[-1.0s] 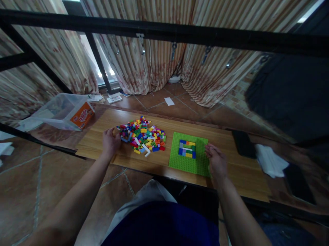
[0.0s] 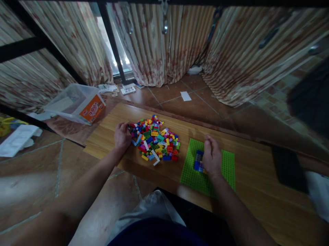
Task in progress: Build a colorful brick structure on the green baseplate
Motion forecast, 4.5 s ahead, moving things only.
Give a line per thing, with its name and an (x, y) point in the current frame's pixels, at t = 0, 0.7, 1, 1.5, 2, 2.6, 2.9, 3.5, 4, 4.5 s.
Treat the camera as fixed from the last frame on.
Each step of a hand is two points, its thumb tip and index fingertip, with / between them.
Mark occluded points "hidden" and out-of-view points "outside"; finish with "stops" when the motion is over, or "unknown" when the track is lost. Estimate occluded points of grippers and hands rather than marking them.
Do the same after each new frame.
right hand: (208, 143)/(205, 137) (202, 144)/(200, 139) (163, 163)/(161, 159) (165, 161)/(163, 159) (160, 139)/(159, 135) (162, 141)/(160, 136) (178, 148)/(174, 141) (209, 159)/(205, 154) stops

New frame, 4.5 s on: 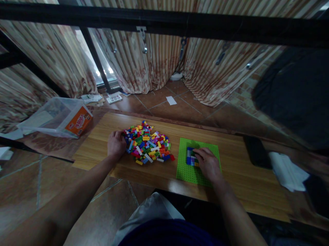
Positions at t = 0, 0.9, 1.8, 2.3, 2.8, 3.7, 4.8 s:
small orange brick: hidden (175, 151) (180, 154) (193, 152) (192, 153) (195, 152) (195, 153)
right hand: (196, 153)/(191, 152) (175, 152)/(174, 150) (180, 154)/(178, 154) (196, 155)/(190, 151) (194, 156)/(189, 155) (193, 151)/(196, 156) (195, 153)/(196, 156)

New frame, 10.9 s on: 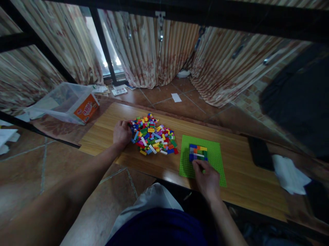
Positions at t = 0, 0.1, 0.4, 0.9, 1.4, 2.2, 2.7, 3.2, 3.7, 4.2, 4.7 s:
small lime green brick: hidden hidden hidden hidden (165, 144) (210, 156) (208, 152) (200, 151) stops
right hand: (195, 162)/(192, 163) (185, 159)/(183, 158) (177, 154)/(175, 150) (164, 148)/(164, 143) (166, 147)/(164, 144) (209, 157)/(211, 152) (206, 154)/(206, 150) (200, 153)/(199, 148) (200, 154)/(199, 148) (206, 154)/(205, 150) (203, 155)/(201, 154)

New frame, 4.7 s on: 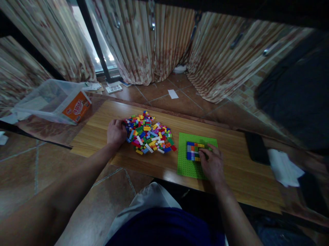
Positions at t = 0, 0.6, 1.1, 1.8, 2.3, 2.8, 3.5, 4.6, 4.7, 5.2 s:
small red brick: (174, 148) (174, 148) (174, 148) (174, 148) (175, 149) (203, 149) (200, 149) stops
right hand: (200, 152)/(199, 151) (198, 145)/(207, 142) (197, 145)/(205, 140) (182, 153)/(182, 146) (175, 151)/(174, 147) (204, 151)/(205, 148) (201, 150)/(201, 148) (203, 146)/(206, 144) (203, 147)/(205, 144) (202, 148)/(202, 143)

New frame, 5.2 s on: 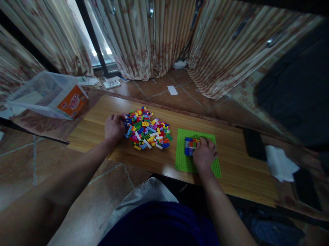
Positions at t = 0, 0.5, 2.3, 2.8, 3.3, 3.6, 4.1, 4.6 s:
yellow rectangular brick: (145, 124) (145, 124) hidden (134, 117) (167, 131) (184, 139) (187, 136) (187, 139)
left hand: (121, 121)/(124, 118) (121, 120)/(124, 117) (140, 125)/(147, 122) (137, 118)/(137, 117) unknown
right hand: (200, 144)/(200, 139) (225, 147)/(222, 143) (227, 151)/(225, 143) unknown

